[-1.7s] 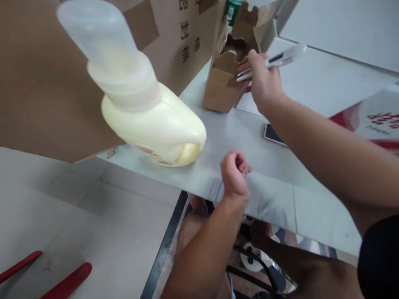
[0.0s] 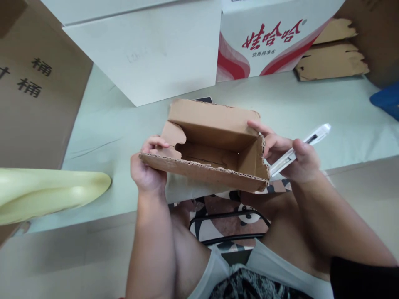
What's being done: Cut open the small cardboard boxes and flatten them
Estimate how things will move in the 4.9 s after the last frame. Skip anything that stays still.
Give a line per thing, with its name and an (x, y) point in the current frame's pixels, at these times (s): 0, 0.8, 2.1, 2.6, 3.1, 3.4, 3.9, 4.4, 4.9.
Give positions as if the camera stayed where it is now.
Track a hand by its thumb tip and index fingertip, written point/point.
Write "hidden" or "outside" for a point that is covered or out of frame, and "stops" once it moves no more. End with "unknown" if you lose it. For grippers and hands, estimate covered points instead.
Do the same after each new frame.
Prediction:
small brown cardboard box: (211, 149) (213, 143) (193, 109) (228, 149) (226, 167) (235, 173) stops
white utility knife: (299, 151) (297, 150) (286, 166) (301, 158) (334, 157) (294, 170) (303, 180) (282, 181) (283, 181)
left hand: (141, 146)/(156, 168) (172, 146)/(168, 139) (150, 131)/(165, 137) (200, 153)/(196, 163) (205, 169)/(208, 140) (217, 174)/(226, 150) (214, 172)/(222, 146) (213, 173)/(232, 153) (211, 171)/(225, 148)
right hand: (297, 138)/(265, 161) (315, 127)/(266, 134) (306, 142)/(246, 127) (309, 137)/(248, 151) (362, 131)/(273, 152) (256, 163)/(255, 143) (252, 168)/(245, 154) (238, 167)/(238, 155) (240, 168)/(238, 155)

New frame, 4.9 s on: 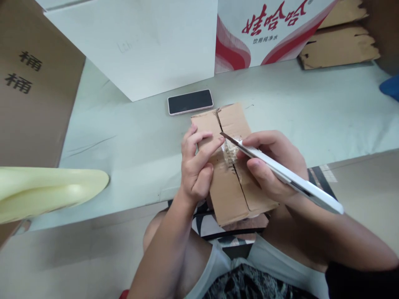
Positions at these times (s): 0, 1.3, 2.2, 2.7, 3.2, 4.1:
white utility knife: (287, 175) (311, 196) (312, 188) (293, 178) (283, 181) (306, 187)
left hand: (209, 166)/(223, 142) (219, 175)/(232, 157) (215, 164)/(230, 152) stops
right hand: (239, 162)/(237, 148) (242, 163)/(243, 157) (247, 151)/(248, 151) (239, 147)/(239, 146) (236, 150)/(237, 149) (244, 159)/(242, 161)

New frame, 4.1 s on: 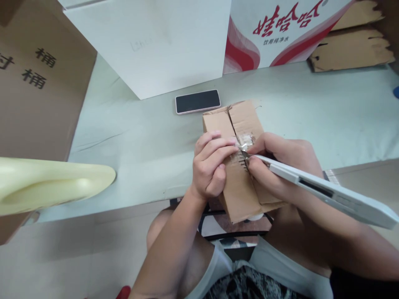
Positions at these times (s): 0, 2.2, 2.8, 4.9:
small brown cardboard box: (242, 164) (249, 158) (222, 138) (220, 130)
white utility knife: (321, 189) (340, 148) (296, 140) (310, 134)
left hand: (224, 164)/(239, 153) (221, 165)/(242, 154) (197, 150)/(207, 136) unknown
right hand: (255, 159)/(252, 161) (313, 145)/(308, 140) (261, 121)/(259, 120) (275, 126)/(287, 120)

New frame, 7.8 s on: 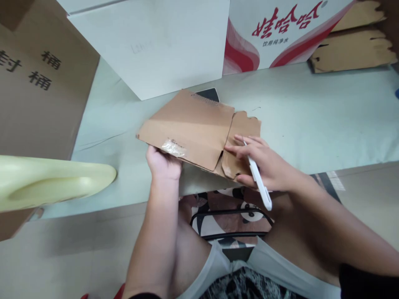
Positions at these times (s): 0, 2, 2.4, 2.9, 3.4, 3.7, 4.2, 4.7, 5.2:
small brown cardboard box: (199, 135) outside (334, 47) stops
white utility knife: (257, 179) outside (266, 122) (170, 111) (157, 131) (158, 132) (165, 130) (167, 126) (170, 127)
left hand: (154, 132)/(166, 128) (155, 128)/(170, 137) (142, 134)/(154, 142) (132, 140)/(129, 150) (117, 151)/(114, 162) (134, 152)/(129, 161) (154, 147)/(149, 155) (150, 150)/(145, 167) (145, 154)/(143, 166)
right hand: (235, 180)/(237, 164) outside (245, 118)/(248, 112) (164, 118)/(161, 109) (154, 138)/(152, 137) (157, 134)/(154, 134) (152, 126)/(152, 119) (149, 122)/(154, 117) (153, 123)/(153, 124)

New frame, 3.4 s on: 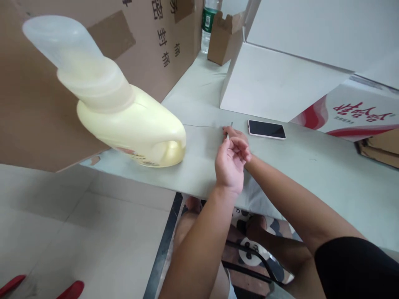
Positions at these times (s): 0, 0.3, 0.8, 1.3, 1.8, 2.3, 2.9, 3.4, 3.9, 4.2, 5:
white utility knife: (228, 135) (228, 136) (233, 137) (238, 135) (237, 137) (232, 139) (237, 139) (238, 136) stops
left hand: (224, 138)/(242, 148) (229, 145)/(237, 151) (243, 149)/(250, 154) (242, 149)/(245, 162) (232, 150)/(235, 160) stops
right hand: (223, 139)/(219, 137) (227, 137)/(223, 135) (227, 129)/(227, 123) (230, 125)/(228, 123) (229, 128)/(223, 127) (226, 133)/(220, 129) (228, 133)/(222, 131) (233, 127)/(228, 123) (230, 126)/(225, 133) stops

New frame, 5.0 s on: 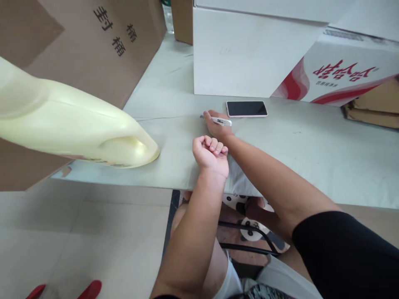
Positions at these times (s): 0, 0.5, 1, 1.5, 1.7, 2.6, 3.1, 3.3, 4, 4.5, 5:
white utility knife: (219, 121) (219, 121) (219, 121) (219, 121) (219, 121) (224, 120) (190, 82) (159, 32) (289, 125) outside outside
small brown cardboard box: (183, 21) (183, 21) (183, 21) (183, 21) (183, 21) (183, 21) (183, 21) (133, 17) (191, 90) outside outside
left hand: (205, 136)/(206, 147) (205, 136)/(206, 146) (205, 136)/(206, 146) (205, 137)/(206, 146) (205, 137)/(206, 147) (203, 136)/(204, 146) (194, 136)/(193, 145) (196, 138)/(194, 145) (182, 143)/(193, 169) (256, 128)/(254, 134) (272, 114)/(255, 127)
right hand: (202, 111)/(204, 122) (205, 112)/(205, 119) (205, 111)/(206, 119) (204, 112)/(205, 120) (204, 112)/(206, 120) (208, 110)/(211, 120) (168, 76)/(169, 80) (135, 40)/(141, 48) (273, 117)/(236, 125) outside/(330, 194) (376, 184)/(334, 170)

